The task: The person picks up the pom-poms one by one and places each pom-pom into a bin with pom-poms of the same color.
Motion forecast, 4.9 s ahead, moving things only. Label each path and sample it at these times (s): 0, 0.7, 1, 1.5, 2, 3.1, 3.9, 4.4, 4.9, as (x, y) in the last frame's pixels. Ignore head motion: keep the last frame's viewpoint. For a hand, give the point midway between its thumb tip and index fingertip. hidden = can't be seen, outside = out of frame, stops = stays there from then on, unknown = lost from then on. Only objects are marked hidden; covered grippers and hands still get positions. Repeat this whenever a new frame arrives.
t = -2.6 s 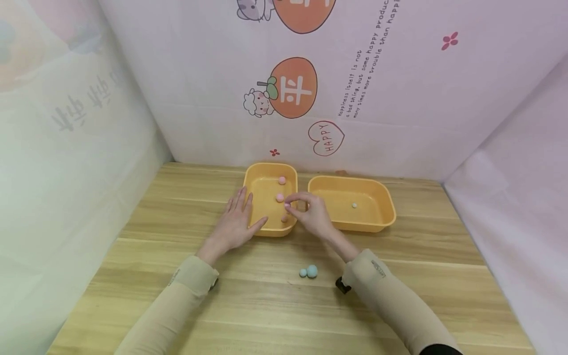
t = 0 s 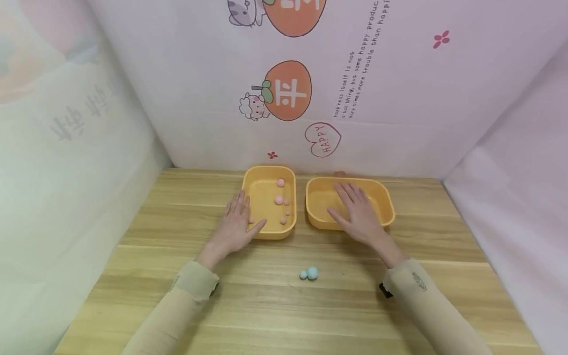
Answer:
right hand: (337, 196) (378, 202) stops

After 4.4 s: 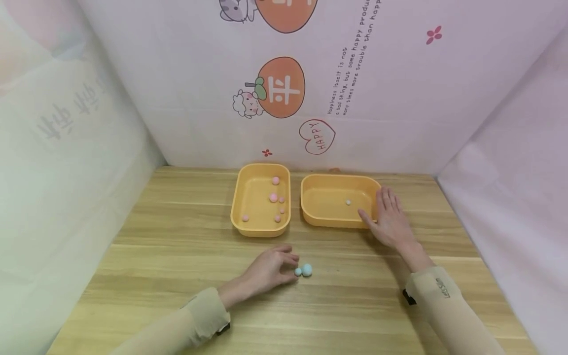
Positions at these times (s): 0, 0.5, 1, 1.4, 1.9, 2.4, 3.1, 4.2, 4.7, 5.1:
small light blue pom-pom: (298, 271) (301, 275) (304, 271) (303, 260) (312, 238) (317, 225) (325, 209) hidden hidden (307, 202)
left hand: (304, 272) (308, 274) (311, 273) (310, 263) (318, 242) (322, 229) (332, 210) (338, 196) (334, 212) (326, 233)

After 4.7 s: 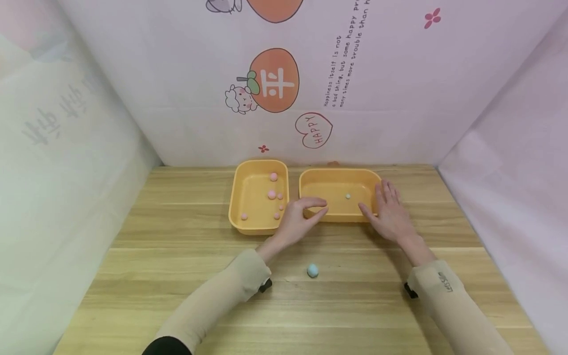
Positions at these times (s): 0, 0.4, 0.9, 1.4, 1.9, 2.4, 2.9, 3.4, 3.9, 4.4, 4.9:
large light blue pom-pom: (312, 270) (312, 270) (312, 270) (313, 269) (313, 271) (311, 269) (313, 266) (323, 247) (332, 233) (337, 221) (341, 211)
left hand: (333, 208) (325, 230) (319, 254) (323, 266) (323, 273) (320, 272) (322, 267) (330, 250) (338, 235) (343, 222) (349, 213)

